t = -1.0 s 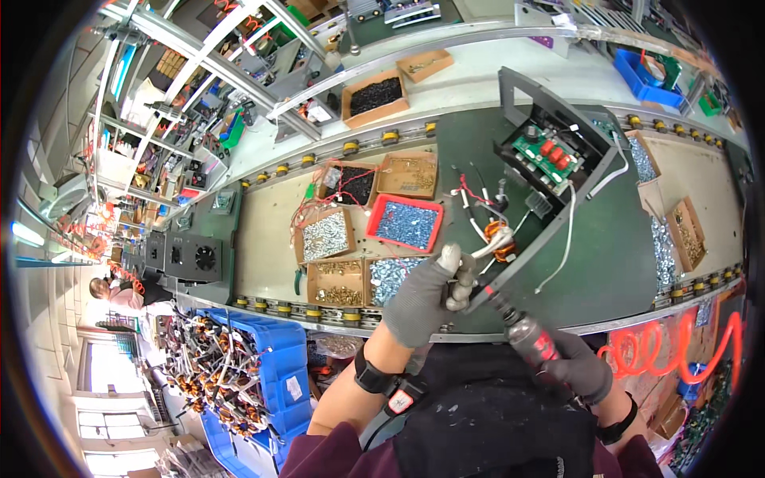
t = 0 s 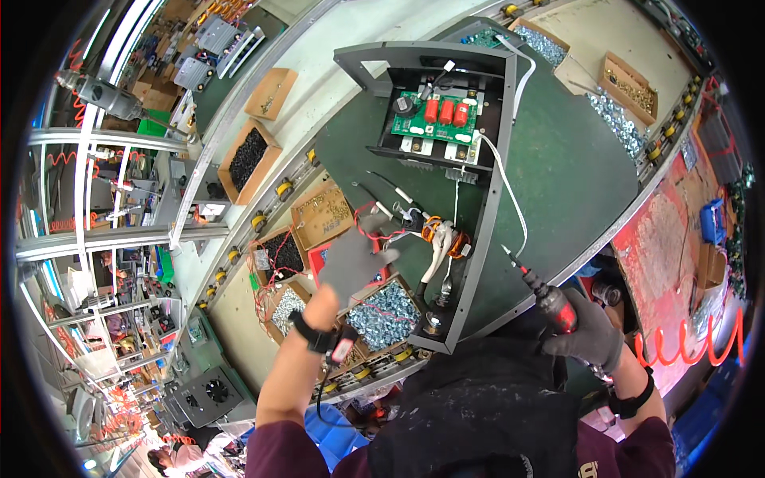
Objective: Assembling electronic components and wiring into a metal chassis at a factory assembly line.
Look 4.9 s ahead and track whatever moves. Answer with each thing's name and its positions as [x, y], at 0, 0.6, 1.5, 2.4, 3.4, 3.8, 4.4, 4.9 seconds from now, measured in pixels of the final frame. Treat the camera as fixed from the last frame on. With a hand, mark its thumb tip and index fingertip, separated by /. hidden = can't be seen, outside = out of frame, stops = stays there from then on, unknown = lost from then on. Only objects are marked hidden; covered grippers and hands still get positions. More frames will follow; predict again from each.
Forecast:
red and black power screwdriver: [552, 305] [560, 285] [569, 273] [494, 335] [547, 289] [535, 275] [536, 266] [628, 255]
orange toroidal coil with wires: [446, 238] [449, 239] [448, 233] [437, 240] [432, 229] [423, 233] [433, 235] [453, 227]
left hand: [395, 252]/[384, 224] [451, 243]/[445, 221] [448, 243]/[445, 228] [366, 308]/[390, 313] [429, 235]/[432, 210] [425, 238]/[432, 220] [431, 239]/[438, 218] [410, 286]/[409, 281]
right hand: [546, 352]/[556, 308] [554, 324]/[564, 278] [569, 289]/[571, 253] [492, 374]/[504, 318] [546, 326]/[556, 284] [539, 309]/[546, 273] [541, 285]/[546, 257] [622, 271]/[634, 253]

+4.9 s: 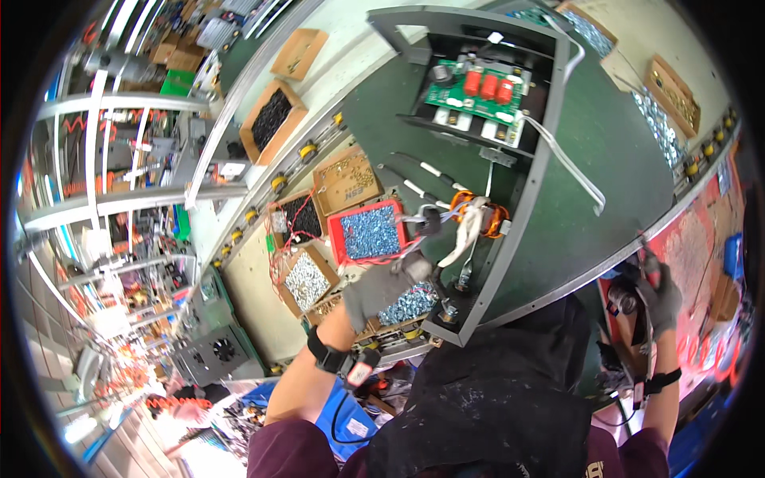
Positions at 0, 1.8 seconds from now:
dark metal chassis with circuit board: [496, 161] [493, 142]
left hand: [425, 267]/[425, 261] [428, 272]/[456, 285]

